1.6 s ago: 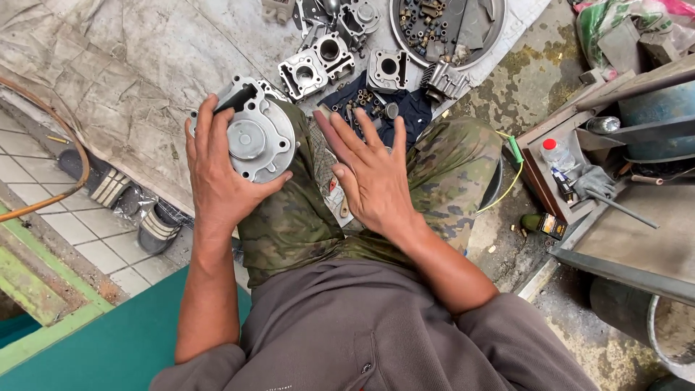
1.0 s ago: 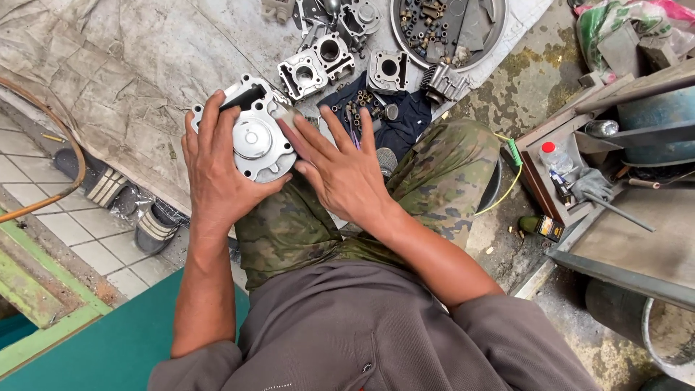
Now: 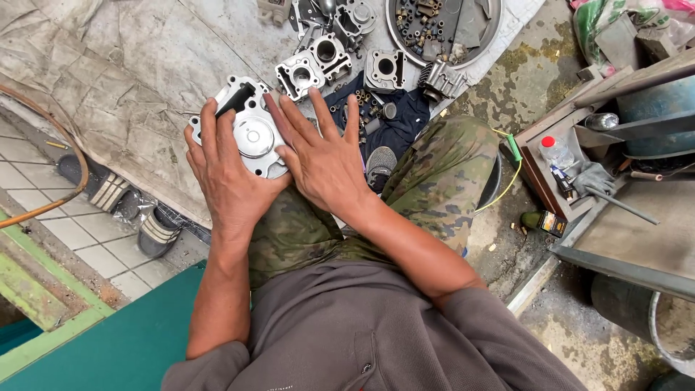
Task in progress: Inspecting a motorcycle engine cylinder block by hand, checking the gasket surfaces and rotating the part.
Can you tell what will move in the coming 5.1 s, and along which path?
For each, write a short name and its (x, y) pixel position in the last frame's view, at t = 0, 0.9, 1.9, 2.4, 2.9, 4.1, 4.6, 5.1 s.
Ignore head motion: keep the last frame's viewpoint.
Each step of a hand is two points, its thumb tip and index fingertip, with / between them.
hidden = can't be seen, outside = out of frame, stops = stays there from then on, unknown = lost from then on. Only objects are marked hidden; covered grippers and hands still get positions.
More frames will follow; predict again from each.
silver engine cylinder block with piston: (248, 130) (253, 137) (258, 137) (254, 138) (258, 136) stops
reddish sanding stone: (278, 117) (271, 121) (289, 142) (284, 138) (327, 180) (298, 131) (278, 113) (258, 87)
left hand: (286, 155)/(235, 114) (291, 182)/(250, 122) (294, 184)/(251, 120) (292, 185)/(250, 121) (295, 188)/(252, 122) (299, 179)/(255, 119) (300, 179)/(258, 116) (296, 183)/(255, 116)
right hand: (278, 147)/(275, 101) (278, 154)/(264, 111) (297, 172)/(282, 131) (290, 166)/(276, 123) (347, 199)/(314, 170) (302, 167)/(298, 121) (286, 134)/(278, 97) (267, 113)/(255, 69)

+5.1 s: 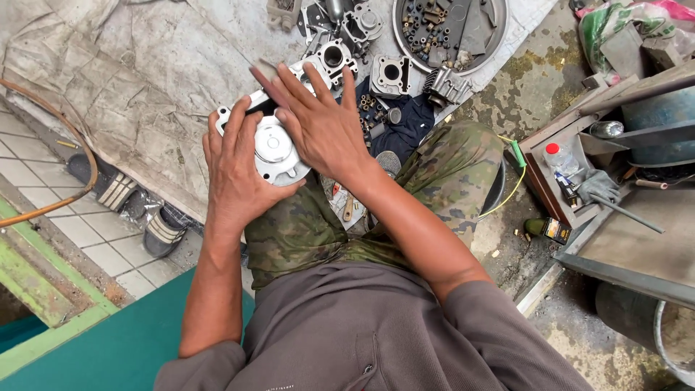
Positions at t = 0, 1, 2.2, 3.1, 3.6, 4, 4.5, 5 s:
reddish sanding stone: (267, 88) (273, 88) (281, 117) (279, 109) (272, 94) (271, 106) (262, 88) (273, 87)
right hand: (275, 114)/(265, 71) (275, 113)/(271, 75) (290, 139)/(274, 101) (289, 132)/(271, 96) (284, 116)/(266, 80) (282, 126)/(264, 90) (274, 108)/(256, 74) (282, 106)/(268, 70)

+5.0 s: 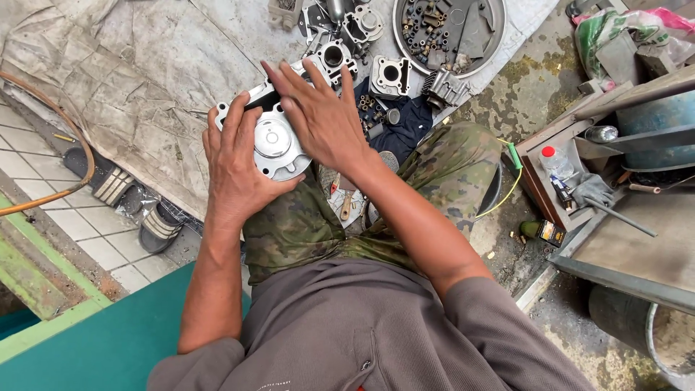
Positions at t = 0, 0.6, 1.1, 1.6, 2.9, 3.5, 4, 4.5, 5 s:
silver engine cylinder block with piston: (266, 130) (259, 128) (256, 127) (262, 130) (264, 126) (259, 128) (266, 135) (272, 147) (272, 142)
reddish sanding stone: (276, 83) (284, 124) (303, 130) (286, 119) (294, 114) (308, 187) (358, 129) (342, 152) (319, 125)
left hand: (300, 178)/(262, 113) (298, 159)/(254, 106) (301, 171)/(251, 106) (303, 170)/(260, 105) (300, 149)/(257, 107) (295, 162)/(253, 106) (309, 175)/(260, 113) stops
right hand: (284, 101)/(271, 65) (289, 148)/(279, 111) (315, 154)/(296, 122) (300, 139)/(286, 108) (290, 140)/(288, 99) (321, 201)/(302, 167) (366, 142)/(349, 117) (343, 162)/(333, 144) (323, 151)/(313, 123)

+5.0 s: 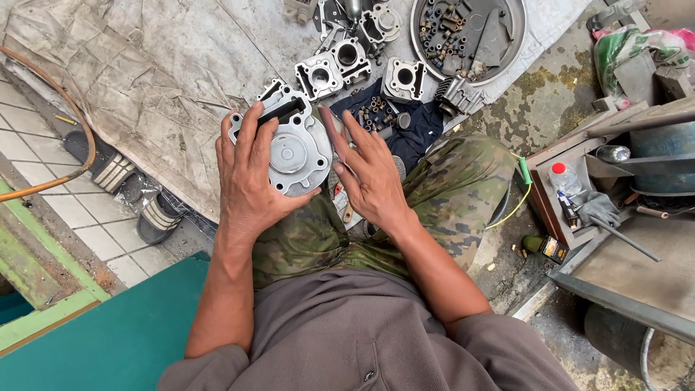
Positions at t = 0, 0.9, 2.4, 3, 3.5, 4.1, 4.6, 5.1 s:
silver engine cylinder block with piston: (282, 146) (279, 134) (273, 142) stops
reddish sanding stone: (331, 131) (315, 119) (306, 151) (289, 109) (285, 110) (300, 144) (308, 156) (309, 146)
left hand: (322, 180)/(278, 121) (311, 188)/(264, 120) (305, 172)/(269, 112) (308, 157)/(260, 108) (306, 164)/(262, 106) (306, 168)/(264, 113) (306, 165)/(262, 115) (309, 160)/(259, 116)
right hand: (334, 158)/(326, 129) (317, 146)/(313, 110) (293, 202)/(309, 144) (275, 159)/(286, 104) (284, 159)/(285, 110) (308, 177)/(300, 140) (311, 189)/(307, 152) (314, 178)/(308, 141)

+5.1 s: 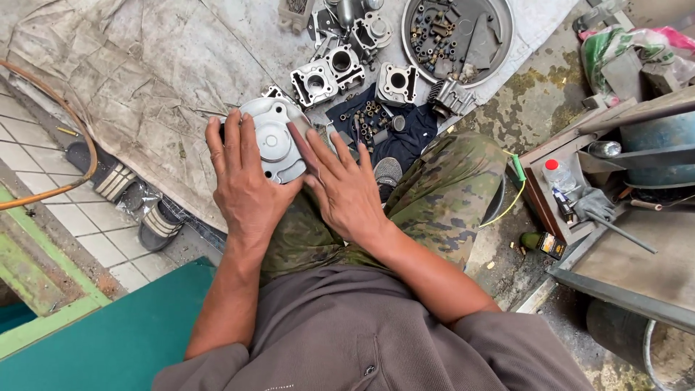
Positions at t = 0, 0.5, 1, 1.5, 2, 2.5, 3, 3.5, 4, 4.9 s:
silver engine cylinder block with piston: (265, 140) (248, 151) (255, 149) stops
reddish sanding stone: (301, 146) (276, 140) (274, 134) (275, 133) (285, 153) (303, 171) (320, 146) (298, 154) (287, 151) (284, 157)
left hand: (301, 160)/(251, 117) (286, 184)/(237, 111) (288, 175)/(246, 108) (285, 173)/(242, 108) (294, 171)/(243, 109) (291, 167)/(241, 109) (295, 172)/(239, 111) (296, 168)/(240, 111) (286, 176)/(241, 113) (283, 154)/(235, 113)
right hand: (306, 177)/(299, 141) (290, 175)/(278, 135) (284, 168)/(275, 129) (284, 164)/(273, 128) (293, 181)/(284, 147) (319, 199)/(302, 168) (325, 177)/(315, 142) (293, 191)/(292, 150) (291, 179)/(283, 145) (289, 187)/(280, 152)

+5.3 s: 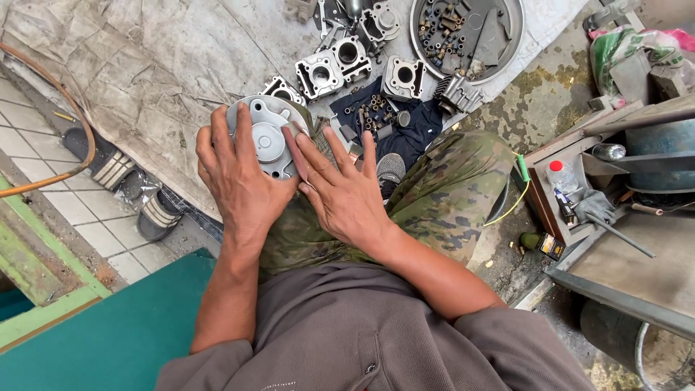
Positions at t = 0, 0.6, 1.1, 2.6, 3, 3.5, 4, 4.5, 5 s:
reddish sanding stone: (293, 152) (277, 113) (262, 104) (291, 136) (337, 128) (310, 116) (297, 149) (292, 134) (280, 111)
left hand: (292, 151)/(244, 105) (299, 154)/(246, 107) (295, 169)/(228, 97) (302, 174)/(235, 100) (306, 164)/(231, 106) (302, 208)/(226, 127) (299, 180)/(264, 102) (300, 167)/(258, 107) (289, 151)/(251, 105)
right hand: (301, 179)/(292, 144) (286, 145)/(270, 107) (281, 135)/(261, 97) (305, 164)/(290, 125) (343, 159)/(335, 112) (310, 146)/(301, 100) (308, 184)/(301, 147) (299, 170)/(293, 125) (286, 148)/(281, 104)

